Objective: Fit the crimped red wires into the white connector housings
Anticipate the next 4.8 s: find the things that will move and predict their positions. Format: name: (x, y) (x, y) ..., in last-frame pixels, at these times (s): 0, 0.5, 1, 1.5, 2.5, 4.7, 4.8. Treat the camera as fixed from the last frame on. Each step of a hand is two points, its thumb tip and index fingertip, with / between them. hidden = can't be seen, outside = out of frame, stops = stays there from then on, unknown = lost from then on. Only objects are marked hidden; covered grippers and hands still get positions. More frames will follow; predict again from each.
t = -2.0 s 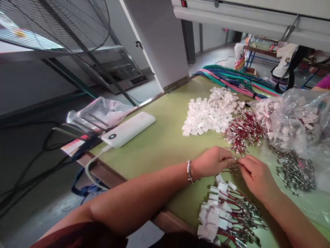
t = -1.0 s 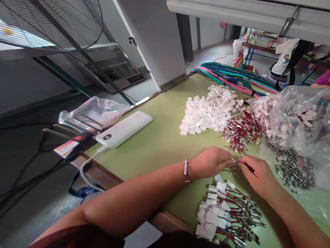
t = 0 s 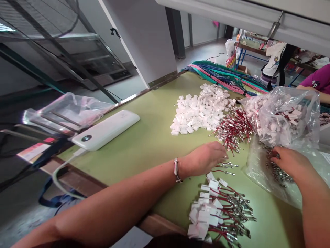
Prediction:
red crimped wire: hidden (223, 146) (226, 155) (225, 162) hidden hidden hidden
left hand: (225, 158)/(228, 162) (223, 147)/(223, 154) (224, 157)/(222, 162) (225, 162)/(224, 162) (234, 136)/(235, 138) (229, 135)/(227, 139) (230, 135)/(227, 138)
right hand: (273, 157)/(275, 156) (264, 153)/(261, 155) (233, 159)/(224, 159) (242, 156)/(239, 158) (263, 151)/(263, 152) unknown

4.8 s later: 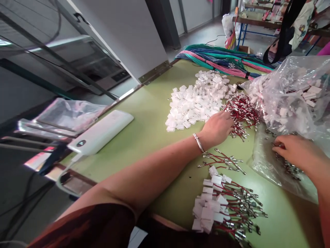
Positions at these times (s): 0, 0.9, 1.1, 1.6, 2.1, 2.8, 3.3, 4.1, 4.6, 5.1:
red crimped wire: hidden (244, 133) (248, 135) (238, 147) (235, 156) hidden hidden hidden hidden hidden
red crimped wire: hidden hidden hidden hidden hidden (235, 108) (249, 132) (245, 141) (236, 146) hidden
left hand: (231, 125)/(229, 129) (244, 131)/(243, 137) (245, 135)/(244, 140) (246, 141)/(246, 137) (244, 132)/(244, 134) (239, 111)/(235, 114) (251, 133)/(245, 138) (244, 141)/(241, 147) (231, 147)/(219, 148) (249, 139)/(240, 146)
right hand: (275, 146)/(278, 149) (257, 136)/(255, 136) (255, 138)/(252, 140) (247, 151)/(249, 159) (277, 135)/(278, 143) (268, 140)/(267, 142) (258, 138)/(254, 138) (247, 145)/(248, 152) (288, 142)/(282, 137) (271, 143)/(270, 146)

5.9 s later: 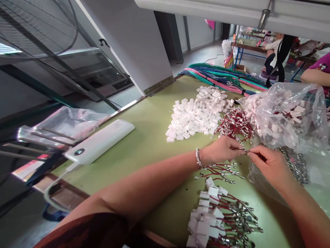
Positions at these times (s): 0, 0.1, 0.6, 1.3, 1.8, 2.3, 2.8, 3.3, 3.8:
red crimped wire: (245, 150) (245, 151) (242, 161) hidden hidden hidden hidden hidden hidden
red crimped wire: hidden hidden hidden (236, 139) (243, 146) (244, 150) (234, 163) hidden hidden
left hand: (246, 154)/(242, 160) (246, 154)/(241, 161) (237, 160)/(235, 164) (239, 139)/(231, 144) (242, 150)/(240, 158) (243, 151)/(237, 159) (233, 163)/(224, 166) (240, 141)/(244, 144) (242, 135)/(245, 139)
right hand: (251, 154)/(249, 158) (250, 155)/(249, 159) (250, 159)/(250, 167) (262, 153)/(262, 156) (253, 154)/(244, 150) (250, 153)/(245, 153) (247, 152)/(243, 154) (249, 147)/(247, 148) (266, 157)/(269, 161)

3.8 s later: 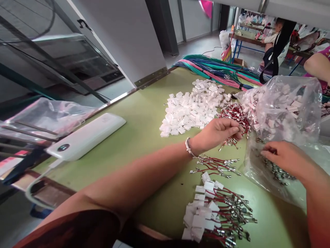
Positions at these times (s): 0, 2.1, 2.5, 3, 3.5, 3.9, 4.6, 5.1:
red crimped wire: hidden hidden (230, 121) (232, 132) (242, 136) (241, 145) hidden hidden
red crimped wire: hidden hidden hidden hidden hidden hidden (234, 143) (243, 140)
left hand: (239, 130)/(241, 134) (233, 139)/(231, 146) (231, 122)/(228, 123) (233, 129)/(233, 131) (242, 138)/(241, 145) (237, 145)/(236, 150) (234, 147)/(231, 148) (242, 139)/(239, 144)
right hand: (262, 151)/(265, 155) (266, 147)/(269, 156) (263, 155)/(265, 160) (259, 146)/(258, 150) (255, 142)/(251, 142) (247, 148)/(245, 152) (246, 156)/(248, 166) (247, 145)/(245, 145)

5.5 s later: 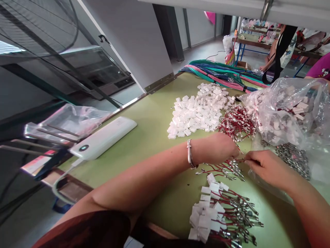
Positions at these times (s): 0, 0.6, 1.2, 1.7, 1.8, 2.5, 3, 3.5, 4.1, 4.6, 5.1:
red crimped wire: hidden (239, 136) (243, 139) (245, 144) (243, 146) (238, 152) (238, 155) (239, 156) (239, 156) (233, 151) (237, 152)
small metal terminal: hidden hidden (266, 142) (252, 145) (250, 147) (240, 154) (241, 157) (242, 159) (241, 158) hidden hidden
left hand: (228, 151)/(227, 159) (241, 132)/(235, 141) (243, 142)/(238, 147) (248, 142)/(243, 149) (245, 145)/(241, 151) (238, 150)/(234, 155) (238, 157)/(232, 161) (237, 159)/(232, 163) (237, 159)/(236, 165) (234, 161)/(233, 167) (206, 130)/(212, 132)
right hand: (248, 160)/(247, 167) (272, 161)/(272, 162) (268, 148)/(269, 149) (255, 151)/(250, 145) (254, 151)/(248, 147) (240, 158)/(238, 158) (239, 161)/(241, 167) (240, 161)/(244, 168) (240, 160)/(244, 169) (239, 161)/(229, 150) (239, 156)/(238, 159)

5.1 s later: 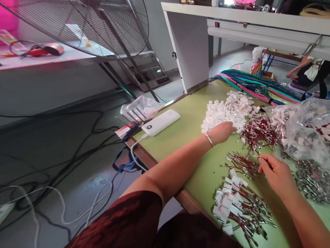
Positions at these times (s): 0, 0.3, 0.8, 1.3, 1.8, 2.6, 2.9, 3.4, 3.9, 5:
red crimped wire: (257, 156) (258, 158) (260, 157) (260, 159) (260, 165) (260, 164) (260, 164) (259, 166) (261, 168) (265, 174)
white connector housing: hidden hidden (245, 142) (254, 152) (258, 158) (258, 156) (259, 157) (258, 160) (257, 158) (254, 157)
small metal terminal: hidden hidden hidden hidden hidden hidden hidden hidden (265, 188) (272, 196)
left hand: (230, 132)/(234, 135) (235, 138)/(233, 135) (248, 140)/(246, 142) (256, 153)/(255, 151) (256, 157)/(259, 159) (257, 157)/(258, 156) (257, 156)/(259, 156) (257, 161)/(260, 162) (258, 158)/(258, 157) (257, 162)/(257, 159)
right hand: (259, 160)/(257, 162) (261, 160)/(259, 165) (264, 160)/(263, 166) (263, 161)/(262, 167) (259, 164)/(264, 173) (259, 163)/(266, 175) (260, 163)/(267, 175) (259, 162)/(264, 176) (256, 162)/(259, 177) (249, 163)/(247, 164)

